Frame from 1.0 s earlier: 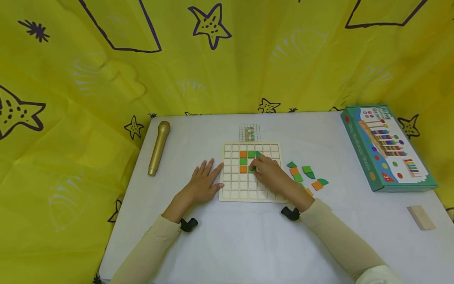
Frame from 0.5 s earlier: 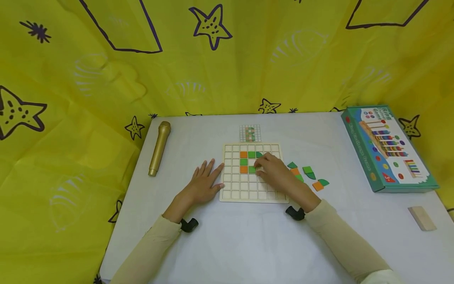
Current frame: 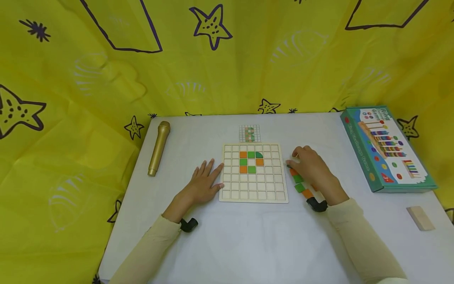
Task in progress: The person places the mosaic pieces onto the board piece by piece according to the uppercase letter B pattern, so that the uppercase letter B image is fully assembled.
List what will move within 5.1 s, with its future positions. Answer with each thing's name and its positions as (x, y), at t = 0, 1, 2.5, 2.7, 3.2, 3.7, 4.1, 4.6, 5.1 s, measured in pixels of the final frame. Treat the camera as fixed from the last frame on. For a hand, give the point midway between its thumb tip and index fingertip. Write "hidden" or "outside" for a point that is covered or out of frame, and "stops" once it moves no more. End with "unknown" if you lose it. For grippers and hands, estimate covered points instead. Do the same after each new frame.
dark green quarter-circle tile: (289, 165) (290, 160) (261, 168) stops
light green square tile: (306, 170) (306, 170) (306, 170) (306, 170) (306, 170) (307, 169) (307, 169) (303, 165) (297, 165)
right hand: (293, 161) (291, 162) (262, 173) (261, 173) (264, 171) (281, 164) (309, 167) (307, 165) (302, 165)

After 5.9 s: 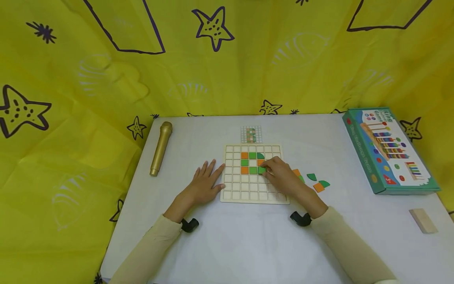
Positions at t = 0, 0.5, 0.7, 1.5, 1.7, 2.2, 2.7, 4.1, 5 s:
light green square tile: (261, 170) (245, 178) stops
orange square tile: (297, 172) (297, 172) (297, 172) (295, 172) (294, 172) (292, 170) (292, 169) (254, 178) (253, 179)
right hand: (266, 171) (249, 182) (248, 183) (283, 168) (294, 169) (294, 169) (294, 169) (256, 182) (277, 176)

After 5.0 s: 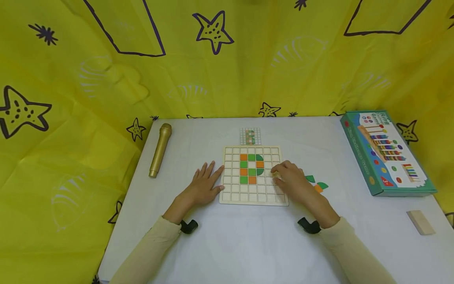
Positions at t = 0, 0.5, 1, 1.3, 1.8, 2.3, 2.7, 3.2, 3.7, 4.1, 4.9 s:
dark green quarter-circle tile: (310, 178) (310, 178) (309, 169) (313, 169) (311, 169) (306, 166) (284, 168) (264, 178) (260, 179) stops
right hand: (276, 177) (309, 179) (313, 169) (317, 170) (315, 171) (309, 167) (286, 169) (266, 179) (262, 184) (266, 183) (316, 185)

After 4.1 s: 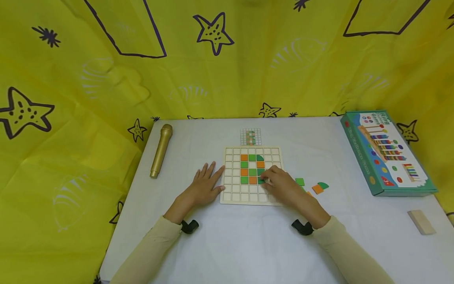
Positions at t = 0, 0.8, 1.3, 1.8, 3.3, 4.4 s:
orange square tile: (318, 189) (318, 190) (318, 191) (317, 191) (246, 189) (244, 188)
right hand: (266, 183) (317, 185) (319, 190) (323, 193) (250, 193) (258, 189)

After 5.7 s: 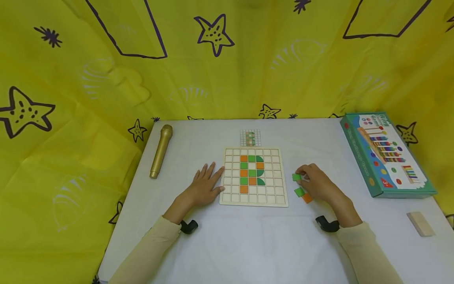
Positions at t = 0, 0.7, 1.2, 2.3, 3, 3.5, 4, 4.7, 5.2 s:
light green square tile: (297, 177) (292, 178) (272, 182) (261, 189) stops
light green square tile: (299, 192) (299, 192) (299, 192) (299, 192) (299, 190) (297, 184) (296, 183) (267, 187) (243, 197)
right hand: (300, 179) (294, 178) (276, 183) (266, 194) (301, 191) (300, 187) (299, 184) (271, 189) (248, 201)

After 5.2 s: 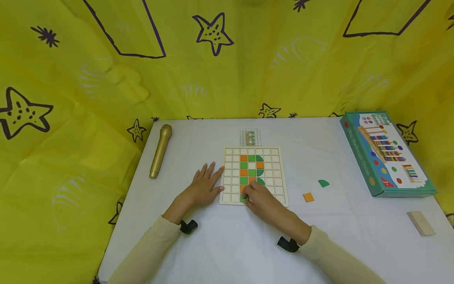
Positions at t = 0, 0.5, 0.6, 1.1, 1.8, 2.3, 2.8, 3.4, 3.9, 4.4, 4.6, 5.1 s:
orange square tile: (309, 197) (309, 197) (309, 197) (308, 197) (308, 196) (305, 193) (300, 192) (271, 191) (254, 197) stops
right hand: (248, 201) (248, 202) (248, 202) (275, 192) (314, 198) (310, 196) (303, 195) (275, 193) (259, 202) (257, 202) (258, 202) (304, 180)

